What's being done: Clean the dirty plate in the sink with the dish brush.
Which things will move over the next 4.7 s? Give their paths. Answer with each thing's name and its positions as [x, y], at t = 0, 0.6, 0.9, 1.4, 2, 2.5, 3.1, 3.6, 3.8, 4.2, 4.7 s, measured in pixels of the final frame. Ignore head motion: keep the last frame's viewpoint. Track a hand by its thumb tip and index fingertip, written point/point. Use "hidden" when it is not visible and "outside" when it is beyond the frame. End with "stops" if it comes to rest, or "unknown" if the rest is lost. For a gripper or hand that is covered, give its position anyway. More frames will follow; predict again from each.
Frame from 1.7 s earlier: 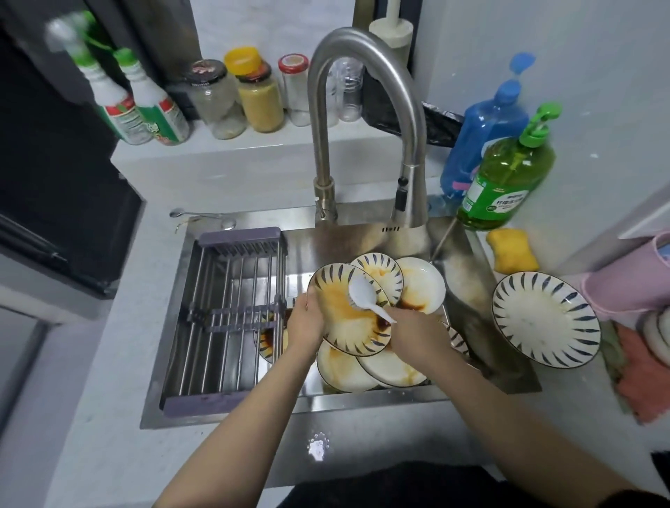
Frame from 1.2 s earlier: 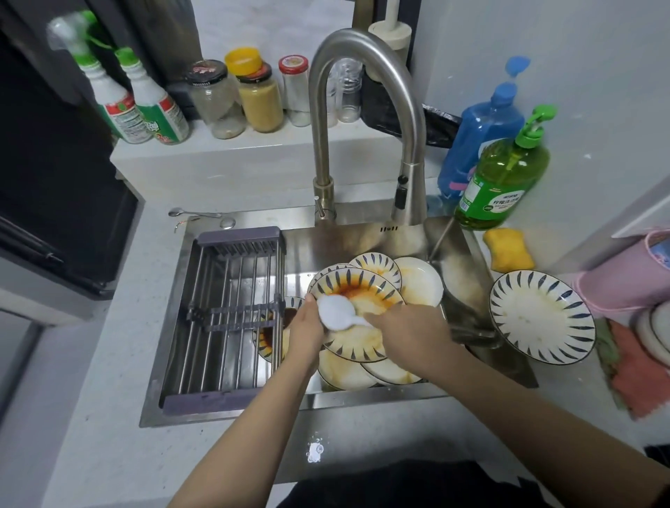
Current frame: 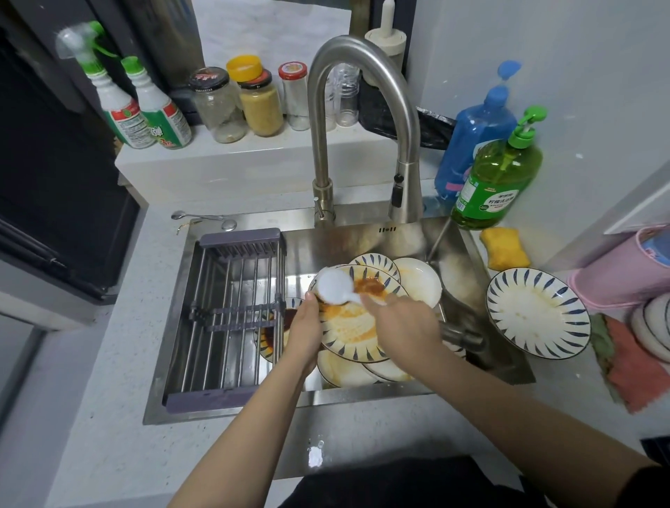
white dish brush with dark handle: [372, 303] [368, 311] [359, 310] [376, 321] [399, 335] [395, 350] [405, 336] [377, 299] [400, 295] [408, 309] [402, 314]
blue-striped deep plate: [358, 313] [350, 312] [352, 305] [337, 309] [333, 313] [339, 318] [337, 324] [359, 326] [347, 319] [341, 312] [344, 313]
left hand: [308, 289]/[330, 295] [299, 282]/[318, 292] [294, 290]/[324, 294] [288, 299]/[314, 302] [284, 290]/[303, 296] [294, 300]/[314, 305] [289, 305]/[310, 310] [305, 304]/[328, 313] [293, 299]/[318, 308] [292, 290]/[313, 301] [294, 289]/[322, 298]
right hand: [383, 310]/[358, 280] [382, 319]/[354, 290] [379, 308]/[343, 291] [388, 313]/[361, 317] [408, 324]/[391, 324] [412, 345]/[396, 345] [420, 326]/[397, 332] [391, 304]/[358, 282] [411, 298]/[384, 274] [418, 308]/[397, 300] [414, 309]/[390, 304]

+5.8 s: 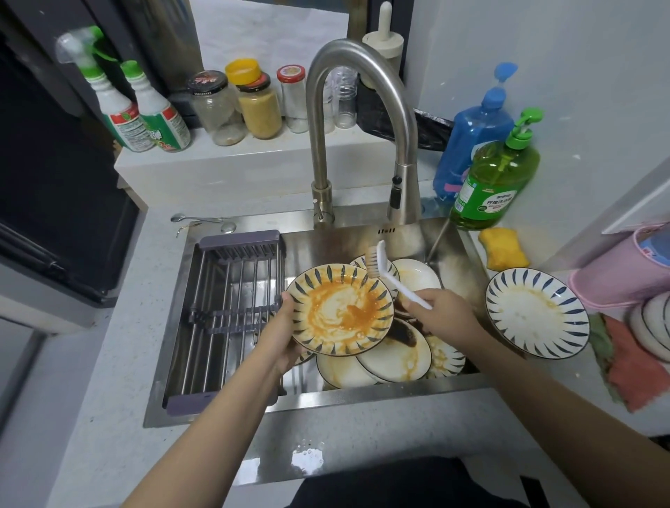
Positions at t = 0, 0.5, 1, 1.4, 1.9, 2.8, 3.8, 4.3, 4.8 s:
white dish brush with dark handle: [412, 296] [419, 305] [419, 303] [405, 298] [378, 309] [372, 309] [378, 315] [394, 301] [395, 310]
blue-striped deep plate: [340, 310] [360, 309] [358, 308] [341, 322] [336, 316] [330, 318] [339, 310] [344, 316] [333, 314]
left hand: [288, 290]/[319, 300] [334, 306]/[313, 291] [335, 343]/[369, 323] [347, 335]/[342, 320] [344, 327]/[338, 313] [337, 329]/[333, 314] [311, 287]/[329, 284] [332, 302]/[336, 301] [325, 316]/[329, 308]
right hand: [407, 300]/[408, 309] [402, 310]/[404, 308] [399, 299]/[396, 300] [411, 307]/[393, 283] [396, 305]/[370, 286] [398, 309]/[365, 283] [398, 319]/[369, 290] [412, 302]/[383, 282] [416, 308]/[386, 287]

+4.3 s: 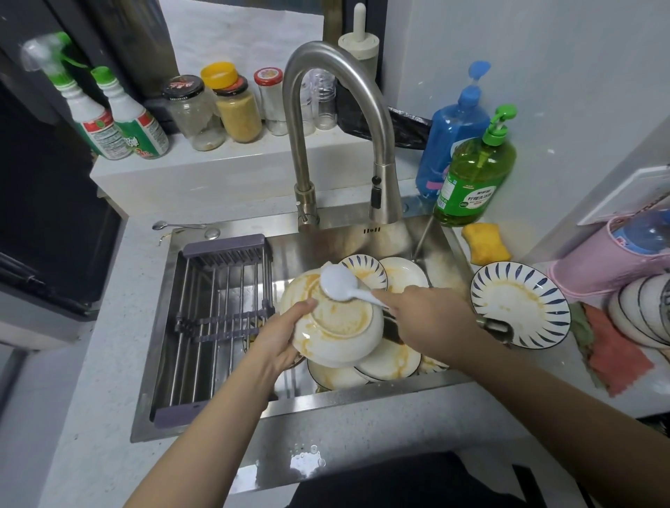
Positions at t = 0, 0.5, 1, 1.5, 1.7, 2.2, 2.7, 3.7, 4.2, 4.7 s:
white dish brush with dark handle: [379, 301] [381, 310] [366, 296] [384, 284] [378, 280] [389, 297] [385, 287] [355, 325] [377, 314] [392, 305]
blue-striped deep plate: [331, 317] [320, 317] [318, 320] [317, 318] [317, 323] [309, 331] [303, 316] [302, 287] stops
left hand: [318, 305]/[323, 303] [312, 319]/[316, 310] [322, 328]/[315, 317] [311, 332]/[312, 318] [312, 334]/[312, 318] [291, 331]/[298, 318] [281, 310]/[293, 301] [301, 287]/[304, 287] [296, 283]/[299, 283] [292, 288]/[297, 286]
right hand: [396, 301]/[368, 282] [400, 306]/[371, 287] [380, 292]/[353, 274] [398, 281]/[374, 279] [390, 277]/[364, 273] [404, 288]/[374, 290] [397, 285]/[371, 277] [380, 336]/[351, 303] [401, 327]/[378, 291] [405, 308]/[387, 281]

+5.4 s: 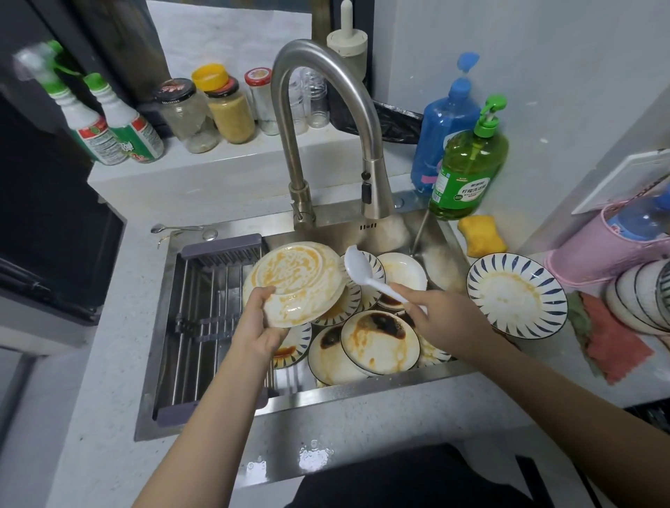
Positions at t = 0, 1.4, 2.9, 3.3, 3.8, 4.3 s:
white dish brush with dark handle: [396, 295] [546, 292] [531, 292] [442, 301] [414, 305] [413, 301]
blue-striped deep plate: [294, 284] [443, 277] [521, 294] stops
left hand: [282, 288]/[287, 281] [444, 307]/[458, 288] [490, 313]/[485, 294] [373, 308]/[367, 307] [344, 335]/[340, 333] [341, 336]/[346, 332]
right hand: [408, 300]/[389, 278] [560, 307]/[552, 279] [533, 299]/[522, 279] [445, 307]/[437, 289] [417, 309]/[414, 296] [417, 309]/[412, 295]

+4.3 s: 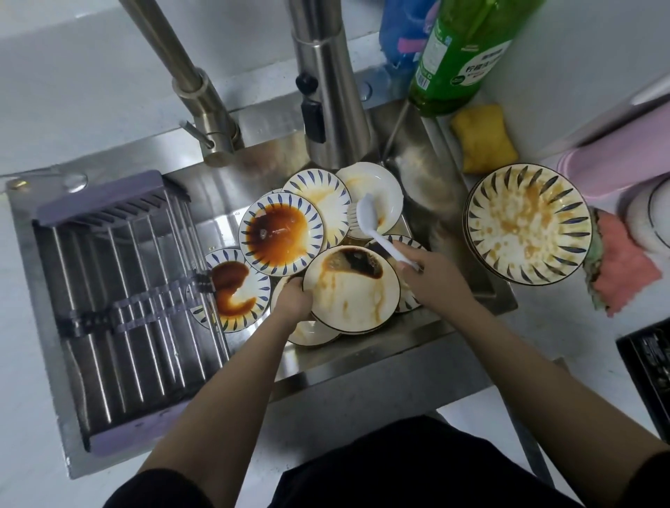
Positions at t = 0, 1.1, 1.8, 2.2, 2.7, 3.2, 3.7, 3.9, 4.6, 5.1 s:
white dish brush with dark handle: [394, 249] [374, 279] [367, 287] [362, 275] [326, 282] [358, 252] [326, 296] [327, 325] [372, 280] [336, 290]
white plate with thin dark rim: [351, 289] [305, 270] [286, 286] [312, 294] [318, 283] [307, 279] [318, 277] [304, 269] [293, 290] [306, 287]
left hand: [307, 293]/[312, 281] [258, 254]/[250, 238] [209, 296]/[239, 282] [226, 287]/[267, 277] [236, 276]/[276, 271] [221, 263]/[263, 259] [222, 269]/[271, 260] [213, 268]/[264, 267] [205, 269]/[252, 267] [217, 264]/[260, 267]
right hand: [400, 260]/[392, 238] [389, 282]/[365, 259] [388, 286]/[355, 275] [386, 274]/[342, 261] [368, 279]/[310, 253] [386, 257]/[340, 221] [343, 288]/[302, 273] [350, 316]/[307, 309] [402, 278]/[353, 265] [373, 282]/[316, 271]

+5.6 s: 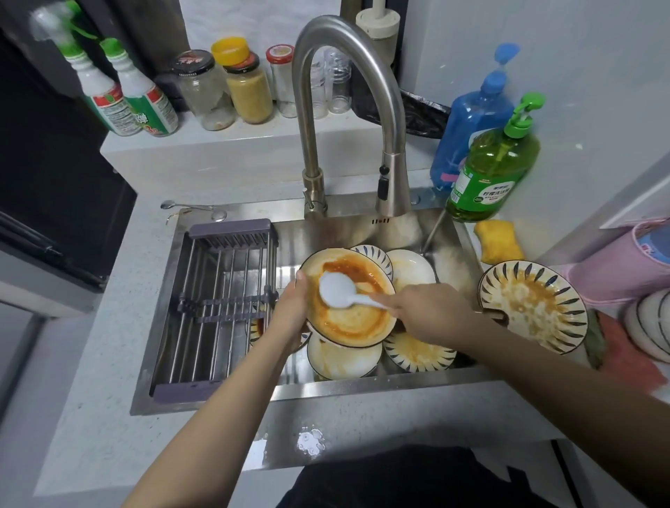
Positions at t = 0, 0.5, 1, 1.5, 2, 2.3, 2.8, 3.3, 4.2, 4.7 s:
white dish brush with dark handle: [377, 303] [371, 294] [405, 298] [398, 287] [391, 286] [413, 285] [424, 290] [420, 289] [405, 284] [382, 299]
white plate with thin dark rim: [348, 297] [359, 313] [348, 305] [349, 303] [364, 307] [348, 294] [364, 307] [374, 307] [349, 314] [339, 321]
left hand: [298, 263]/[321, 280] [314, 277]/[336, 290] [300, 269]/[323, 289] [298, 278]/[323, 288] [310, 279]/[341, 291] [298, 277]/[327, 288] [313, 286]/[337, 297] [365, 335]/[370, 320] [360, 326]/[351, 309] [345, 323]/[342, 309]
right hand: [399, 301]/[364, 289] [389, 293]/[360, 280] [425, 295]/[400, 287] [412, 285]/[382, 279] [408, 283]/[377, 267] [416, 289]/[414, 286] [405, 295]/[413, 301] [401, 282]/[400, 295] [413, 281]/[401, 269] [396, 292]/[384, 280]

